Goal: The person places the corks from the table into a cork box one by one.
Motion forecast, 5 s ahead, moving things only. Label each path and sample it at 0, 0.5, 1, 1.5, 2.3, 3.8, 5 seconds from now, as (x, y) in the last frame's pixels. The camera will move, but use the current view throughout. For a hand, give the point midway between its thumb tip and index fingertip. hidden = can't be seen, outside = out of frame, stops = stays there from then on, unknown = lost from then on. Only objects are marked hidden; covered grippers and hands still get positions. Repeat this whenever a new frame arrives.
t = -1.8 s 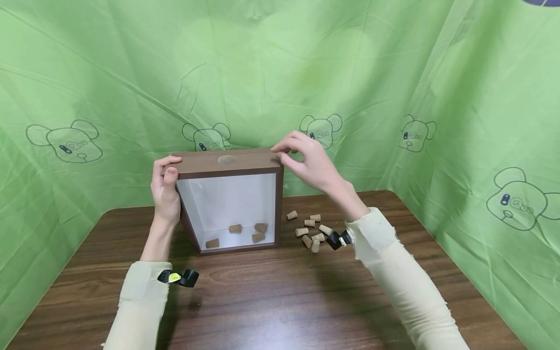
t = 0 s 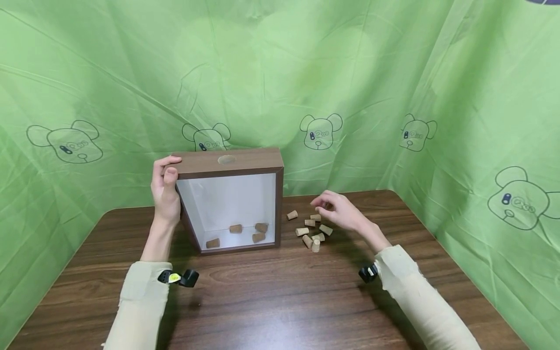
pale wine cork: (326, 229) (326, 229) (326, 229) (324, 229) (322, 213) (306, 174) (275, 150)
right hand: (314, 208) (320, 219) (322, 227) (322, 228) (319, 213) (302, 174) (272, 150)

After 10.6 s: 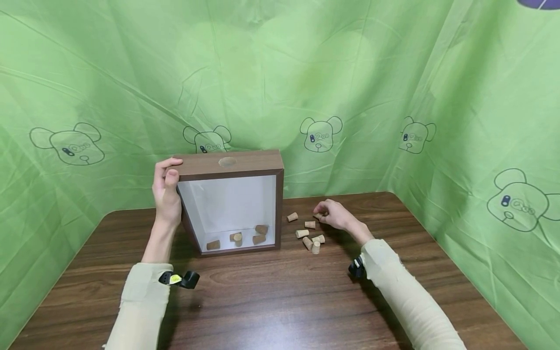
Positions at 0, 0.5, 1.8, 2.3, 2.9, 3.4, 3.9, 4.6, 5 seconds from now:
tan wine cork: (318, 217) (319, 213) (315, 189) (313, 176) (302, 158) (283, 149) (245, 149) (227, 159) (232, 211)
right hand: (316, 217) (317, 212) (315, 190) (314, 178) (304, 161) (285, 151) (247, 151) (224, 156) (227, 157)

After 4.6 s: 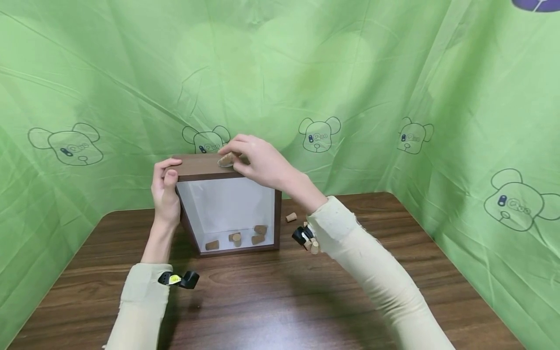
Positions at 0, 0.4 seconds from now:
tan wine cork: (227, 159) (231, 211)

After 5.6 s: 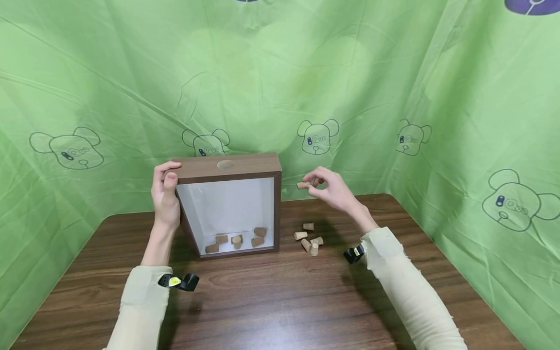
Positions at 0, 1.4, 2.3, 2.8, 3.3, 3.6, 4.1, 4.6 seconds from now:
pinkish tan wine cork: (304, 185) (282, 155) (230, 158) (222, 163) (226, 166) (226, 165) (225, 162) (260, 235)
right hand: (305, 186) (285, 154) (231, 156) (222, 158) (222, 158) (222, 159) (223, 152) (236, 156)

